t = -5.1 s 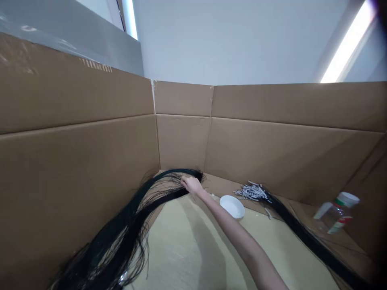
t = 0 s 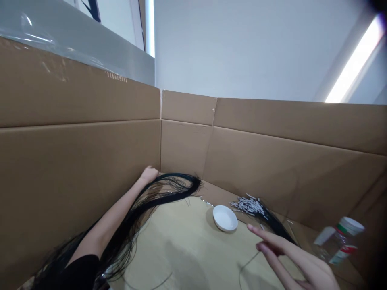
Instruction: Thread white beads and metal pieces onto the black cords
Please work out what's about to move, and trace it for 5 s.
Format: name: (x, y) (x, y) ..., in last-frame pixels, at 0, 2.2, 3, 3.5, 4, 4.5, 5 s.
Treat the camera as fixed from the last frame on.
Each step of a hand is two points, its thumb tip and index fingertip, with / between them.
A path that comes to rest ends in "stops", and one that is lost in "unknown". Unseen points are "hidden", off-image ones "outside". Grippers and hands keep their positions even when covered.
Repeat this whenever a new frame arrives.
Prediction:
single thin black cord: (249, 261) (216, 255) (206, 207) (243, 276) (242, 262) (231, 240) (218, 228)
left hand: (164, 168)/(160, 168) (158, 202)/(156, 210) (145, 199)/(147, 201) outside/(174, 266) unknown
right hand: (263, 246)/(252, 232) (335, 188)/(320, 187) outside (301, 205)/(283, 220) (258, 232)/(241, 235) (227, 253)/(218, 242) (230, 249)/(223, 224)

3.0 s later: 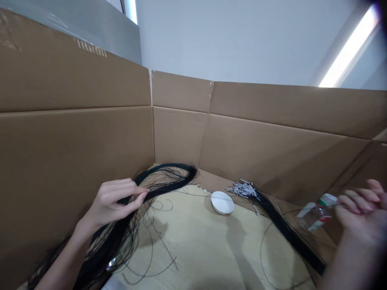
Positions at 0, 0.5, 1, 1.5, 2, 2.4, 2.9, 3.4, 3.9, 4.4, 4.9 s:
single thin black cord: (209, 197) (248, 256) (251, 247) (239, 227) (224, 216) (222, 215) (225, 218) (224, 225) (234, 229) (240, 238) (252, 251)
left hand: (144, 194)/(147, 196) (163, 277)/(177, 250) unknown
right hand: outside/(375, 185) (303, 189)/(285, 204) (266, 218)/(247, 221) (235, 239)/(225, 230) (236, 235)/(227, 212) (252, 193)/(237, 194) (237, 199)/(229, 204) (223, 208)/(219, 216) (238, 207)/(236, 216) (248, 212)/(248, 221) (245, 219)/(250, 234)

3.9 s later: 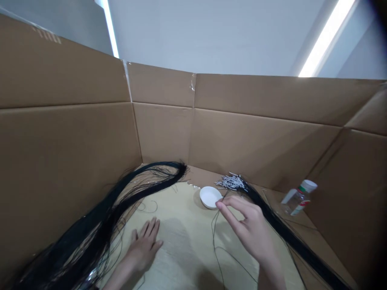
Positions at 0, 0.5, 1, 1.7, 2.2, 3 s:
single thin black cord: (215, 226) (220, 234) (231, 246) (230, 236) (226, 254) (222, 278)
small metal piece: hidden hidden hidden (240, 209) (235, 219) hidden
left hand: (165, 239)/(160, 222) (111, 271)/(122, 247) (148, 229)/(153, 212) (239, 213)/(237, 220) (240, 218)/(232, 219) (241, 237)/(227, 243)
right hand: (219, 203)/(218, 212) (229, 207)/(229, 216) (225, 215)/(230, 228) (234, 221)/(229, 225) (230, 231)/(229, 238) (242, 265)/(239, 264)

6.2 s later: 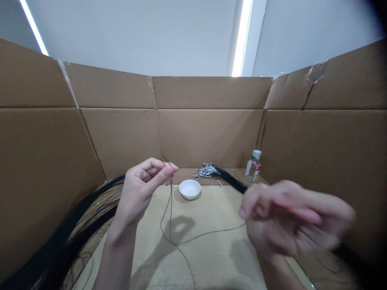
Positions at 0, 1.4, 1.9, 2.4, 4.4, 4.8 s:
single thin black cord: (174, 242) (176, 220) (181, 221) (187, 225) (239, 246) (228, 241)
left hand: (175, 167)/(168, 173) (198, 181)/(195, 188) (200, 186)/(200, 191) (206, 191)/(203, 194) outside (201, 189)/(202, 186)
right hand: (271, 194)/(252, 197) (191, 174)/(189, 175) (192, 178)/(192, 177) (205, 165)/(205, 172) (208, 178)/(210, 187) (195, 190)/(194, 196)

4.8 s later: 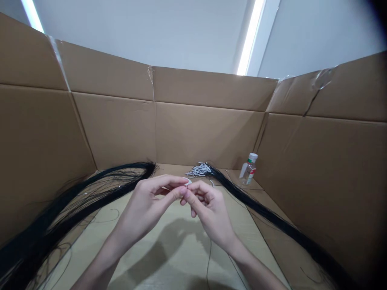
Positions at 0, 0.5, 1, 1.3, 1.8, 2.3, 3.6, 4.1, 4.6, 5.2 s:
single thin black cord: (210, 248) (217, 237) (203, 227) (213, 230) (218, 224) (225, 225) (231, 226) (227, 227) (226, 220) (220, 214)
small white bead: hidden hidden hidden hidden hidden hidden (206, 191) (206, 191) (204, 189) (196, 181)
left hand: (188, 189)/(191, 186) (190, 192)/(192, 195) (188, 183)/(187, 189) (187, 180)/(186, 185) unknown
right hand: (182, 190)/(181, 197) (186, 193)/(181, 198) (190, 183)/(190, 192) (187, 184)/(184, 193) (196, 178)/(197, 186) (199, 183)/(199, 189) (214, 192)/(214, 197) (214, 194)/(212, 197) (209, 191)/(207, 194) (217, 173)/(200, 180)

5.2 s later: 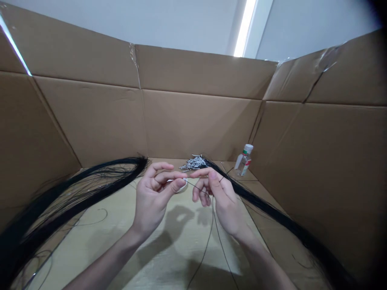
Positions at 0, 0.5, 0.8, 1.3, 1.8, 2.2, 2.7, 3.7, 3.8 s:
single thin black cord: (212, 217) (202, 225) (206, 226) (208, 229) (206, 228) (207, 232) (207, 232) (211, 235) (213, 235)
small white bead: (185, 180) (183, 175) (185, 178) (189, 182) (188, 182) (190, 186) (189, 186) (191, 188) (193, 191)
left hand: (186, 178)/(171, 169) (182, 175)/(170, 163) (186, 179)/(175, 164) (191, 180)/(181, 169) (189, 180)/(180, 168) (191, 186)/(181, 172) (191, 185)/(181, 171) (192, 191)/(185, 172) (194, 192)/(187, 172)
right hand: (209, 170)/(191, 178) (206, 173)/(200, 187) (204, 189)/(208, 199) (207, 189)/(203, 186) (200, 181)/(204, 194) (205, 191)/(209, 205) (204, 193)/(208, 208) (201, 191)/(205, 204) (199, 191)/(202, 202)

